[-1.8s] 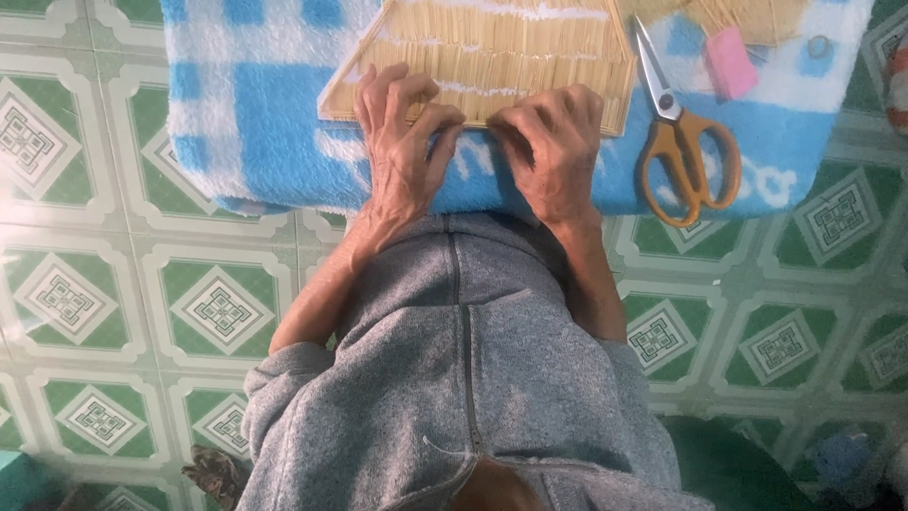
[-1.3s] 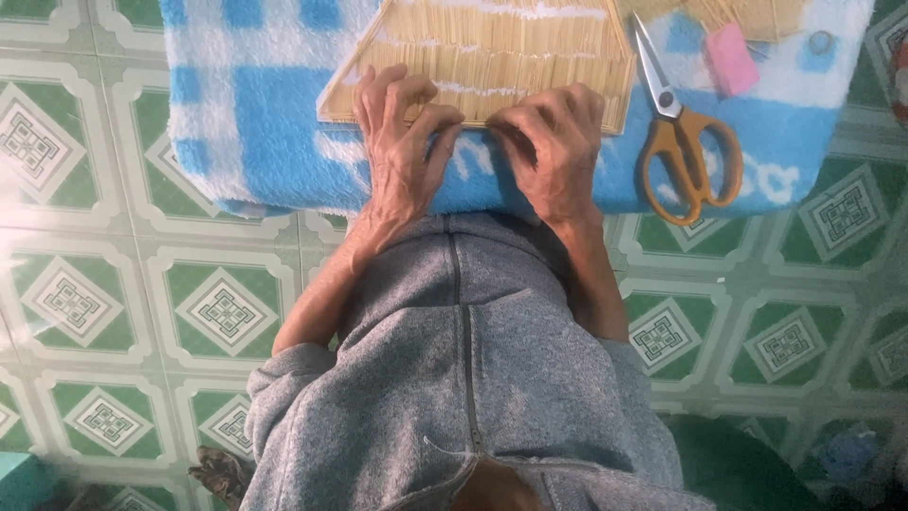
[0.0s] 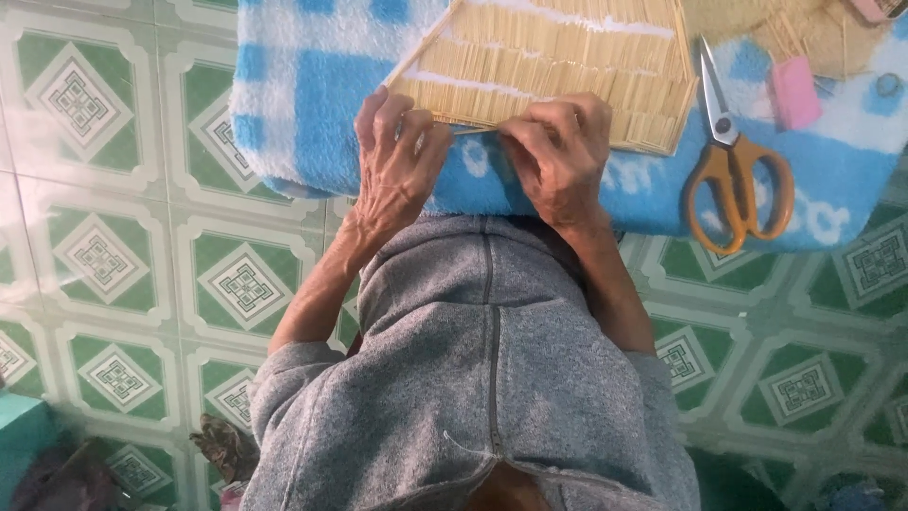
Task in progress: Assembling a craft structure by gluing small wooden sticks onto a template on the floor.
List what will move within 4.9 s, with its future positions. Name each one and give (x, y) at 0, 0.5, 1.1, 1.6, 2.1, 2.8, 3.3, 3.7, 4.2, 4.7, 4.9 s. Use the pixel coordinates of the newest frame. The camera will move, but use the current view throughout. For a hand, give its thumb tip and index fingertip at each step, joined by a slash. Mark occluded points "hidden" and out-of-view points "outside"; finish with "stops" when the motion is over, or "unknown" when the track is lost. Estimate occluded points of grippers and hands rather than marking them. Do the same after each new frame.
thin wooden stick: (474, 131) (476, 128) (457, 124) (458, 118) (464, 120) (465, 120) (465, 118) (465, 117) (460, 119) hidden hidden
left hand: (447, 136)/(446, 128) (452, 142)/(452, 127) (427, 99)/(427, 93) (437, 114)/(438, 99) (449, 120)/(446, 106) (449, 115)/(446, 109) (447, 113)/(446, 110) (447, 115)/(446, 109) (442, 110)/(442, 104) (385, 124)/(379, 121) (383, 125)/(384, 127)
right hand: (489, 127)/(505, 127) (489, 130)/(500, 127) (481, 120)/(495, 118) (477, 111)/(491, 114) (476, 111)/(491, 117) (479, 109)/(489, 118) (483, 113)/(488, 118) (478, 114)/(488, 117) (482, 111)/(489, 114) (488, 113)/(495, 121) (487, 116)/(494, 122)

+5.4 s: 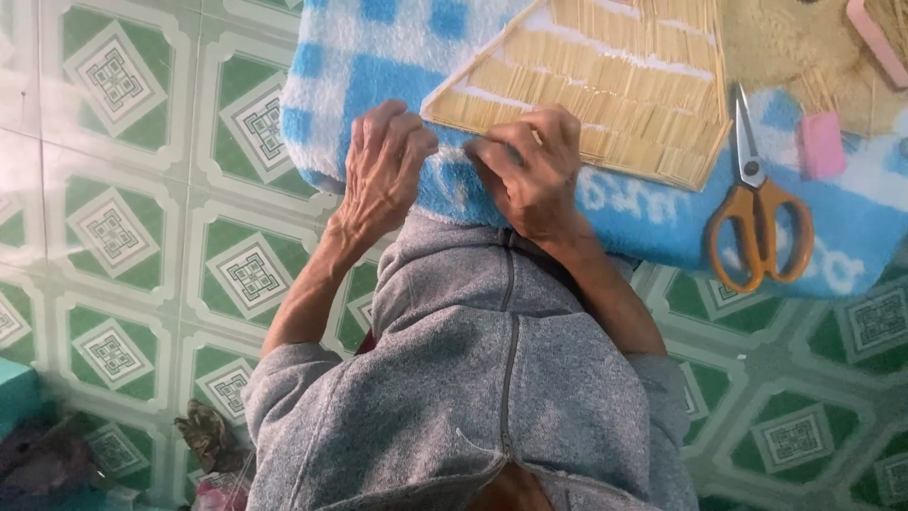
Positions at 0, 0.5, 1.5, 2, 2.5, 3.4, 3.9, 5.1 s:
left hand: (432, 138)/(432, 143) (418, 110)/(417, 103) (434, 121)/(431, 109) (441, 120)/(438, 109) (441, 116)/(440, 110) (437, 112)/(432, 107) (432, 100)/(429, 99) (557, 155)/(562, 145)
right hand: (467, 140)/(476, 150) (457, 112)/(471, 121) (457, 114)/(469, 117) (459, 118)/(474, 120) (457, 114)/(466, 118) (486, 109)/(488, 112) (647, 177)/(652, 177) (592, 156)/(600, 159)

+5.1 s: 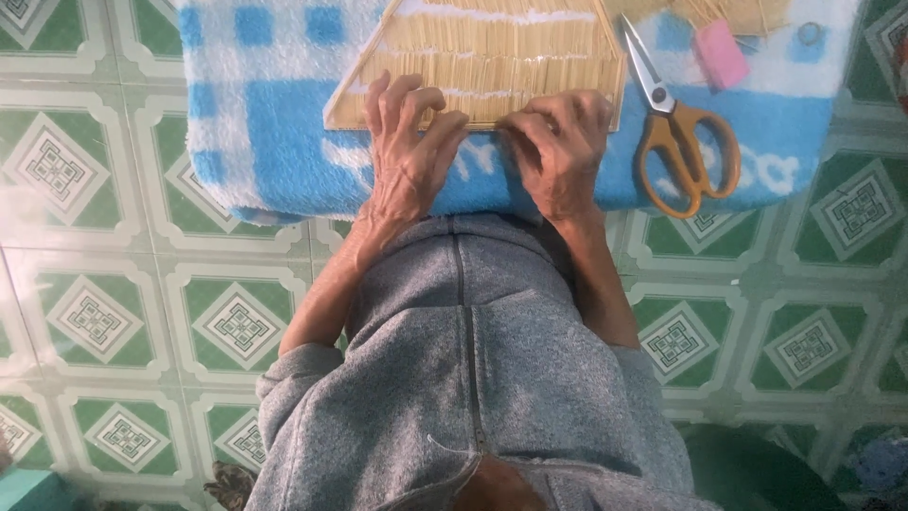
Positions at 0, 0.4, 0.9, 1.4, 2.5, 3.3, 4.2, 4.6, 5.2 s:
small pink block: (721, 54) (721, 54) (721, 54) (721, 54) (721, 54) (721, 54) (721, 54) (732, 53) (808, 68)
left hand: (465, 128)/(464, 117) (464, 126)/(462, 120) (464, 125)/(459, 122) (465, 121)/(461, 121) (415, 119)/(417, 126) (252, 32)/(260, 25) (260, 30)/(263, 23) (262, 28)/(267, 17) (257, 15)/(261, 8)
right hand: (495, 120)/(503, 121) (498, 121)/(504, 122) (493, 123)/(504, 121) (535, 120)/(546, 127) (596, 121)/(591, 125) (746, 146)/(750, 147) (768, 87)/(786, 74) (723, 58)/(771, 34) (812, 41)/(847, 34)

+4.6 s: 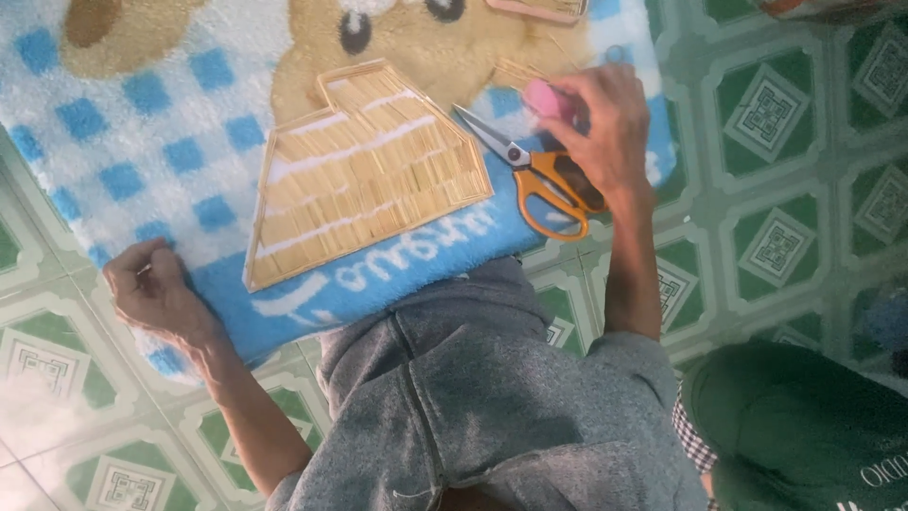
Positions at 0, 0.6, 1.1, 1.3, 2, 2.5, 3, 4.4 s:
orange-handled scissors: (533, 172) (533, 172) (533, 172) (533, 172) (533, 172) (533, 172) (533, 172) (493, 290)
small pink block: (548, 101) (608, 94) (602, 107) (600, 113) (591, 135) stops
short wooden stick: hidden hidden hidden hidden (441, 297) (426, 301) (422, 297) (435, 273)
left hand: (160, 255)/(161, 244) (150, 250)/(151, 244) (155, 263)/(156, 254) (152, 269)/(150, 261) (427, 306)/(429, 299) (425, 302)/(427, 303) (426, 307)/(420, 299) (432, 298)/(430, 274)
right hand: (535, 116)/(557, 91) (592, 83)/(613, 71) (564, 45)/(570, 56) (560, 47)/(566, 55) (430, 302)/(435, 295) (425, 299)/(432, 298) (588, 123)/(604, 112) (484, 344)/(499, 277)

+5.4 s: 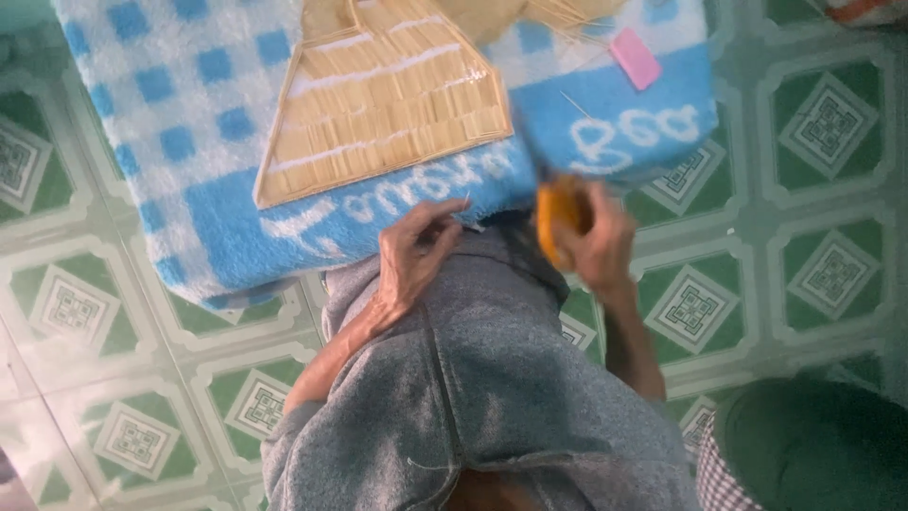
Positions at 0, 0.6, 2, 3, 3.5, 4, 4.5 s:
orange-handled scissors: (550, 192) (556, 114) stops
small pink block: (634, 58) (636, 54) (421, 236) (464, 236) (468, 233) (423, 232) (439, 212)
short wooden stick: (467, 202) (452, 207) hidden hidden (445, 227) (443, 223) (442, 219)
left hand: (459, 225)/(465, 201) (456, 233)/(457, 213) (444, 233)/(448, 228) (445, 241)/(440, 233) (426, 232)/(436, 223) (435, 238)/(439, 216) (439, 239)/(437, 224)
right hand: (532, 212)/(557, 189) (634, 75)/(647, 48) (430, 241)/(428, 230) (473, 246)/(468, 212) (474, 246)/(473, 213) (445, 222)/(436, 214) (461, 205)/(457, 198)

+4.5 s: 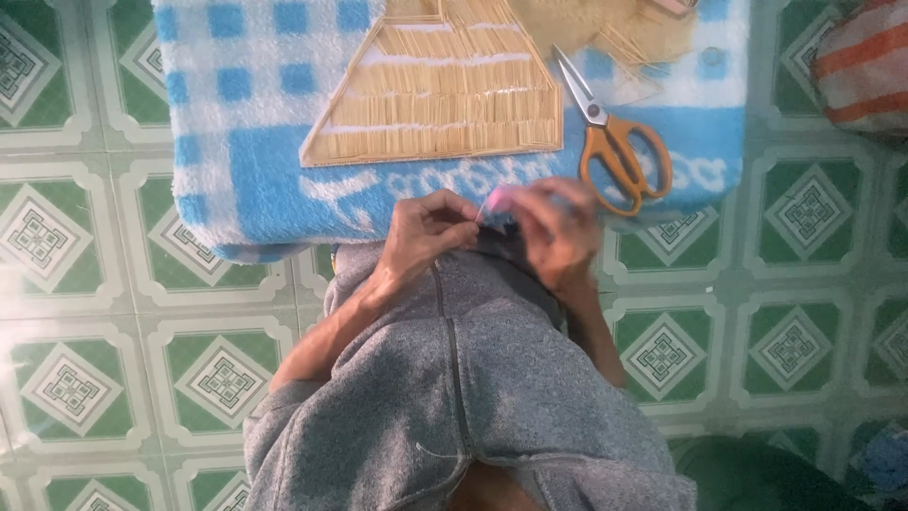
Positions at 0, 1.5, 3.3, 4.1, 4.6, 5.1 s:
small pink block: (499, 199) (508, 208) (650, 151) (488, 204) (489, 207) (648, 92)
short wooden stick: (482, 212) (487, 208) hidden (469, 208) (474, 208) (455, 234)
left hand: (476, 230)/(476, 215) (481, 229)/(480, 222) (350, 319)/(385, 258) (467, 226)/(463, 216) (463, 217)/(471, 215) (436, 235)/(437, 234)
right hand: (510, 199)/(511, 192) (516, 205)/(524, 191) (637, 155)/(661, 143) (502, 194)/(511, 178) (512, 203)/(521, 180) (635, 97)/(651, 98)

